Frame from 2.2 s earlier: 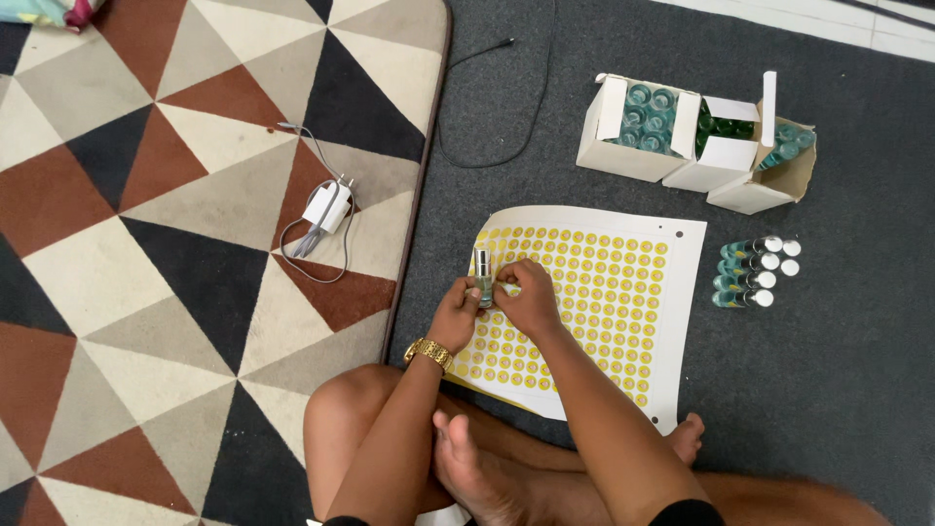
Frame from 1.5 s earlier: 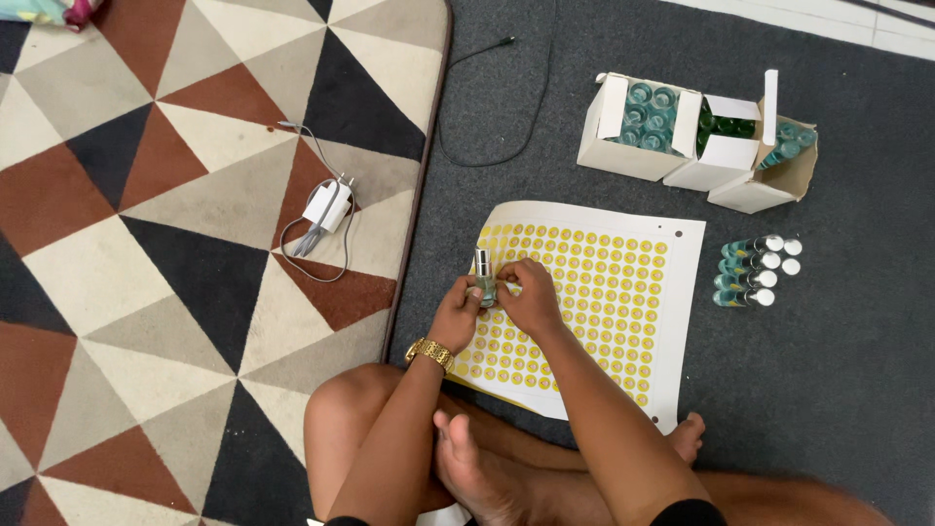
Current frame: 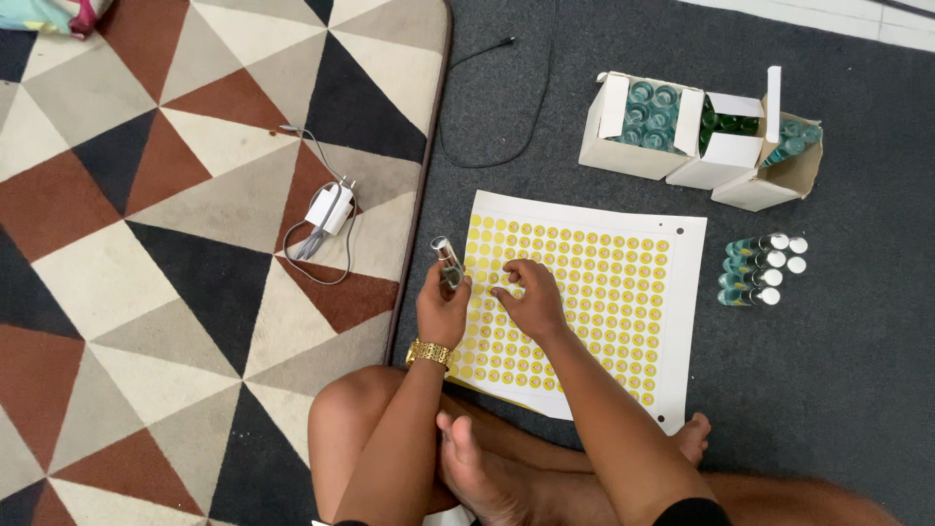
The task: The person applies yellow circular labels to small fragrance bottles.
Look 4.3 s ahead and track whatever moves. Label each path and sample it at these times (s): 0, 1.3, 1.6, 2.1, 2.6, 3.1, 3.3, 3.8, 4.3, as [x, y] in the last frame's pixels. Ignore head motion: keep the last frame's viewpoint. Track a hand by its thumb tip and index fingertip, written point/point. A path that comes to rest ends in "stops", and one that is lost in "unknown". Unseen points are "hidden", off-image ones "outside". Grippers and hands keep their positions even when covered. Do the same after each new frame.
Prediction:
small glass fragrance bottle with silver cap: [447, 263] [464, 283] stops
left hand: [468, 279]/[454, 265] [487, 287]/[476, 288] [487, 293]/[476, 292] stops
right hand: [493, 292]/[506, 271] [493, 290]/[499, 286] stops

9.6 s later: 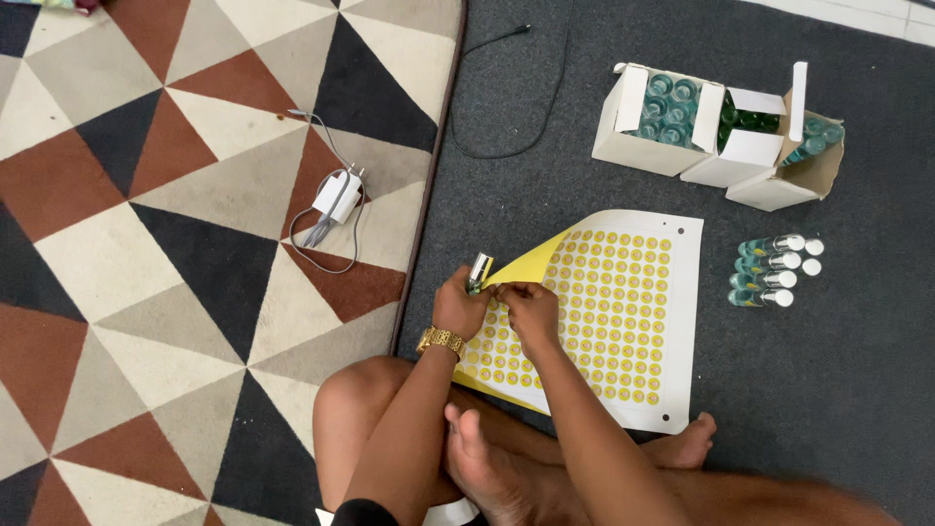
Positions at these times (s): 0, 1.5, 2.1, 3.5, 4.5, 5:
right hand: [500, 288]/[502, 288] [504, 291]/[503, 290] [507, 288]/[504, 297] [508, 293]/[504, 290] [504, 290]/[503, 291] [517, 296]/[516, 298]

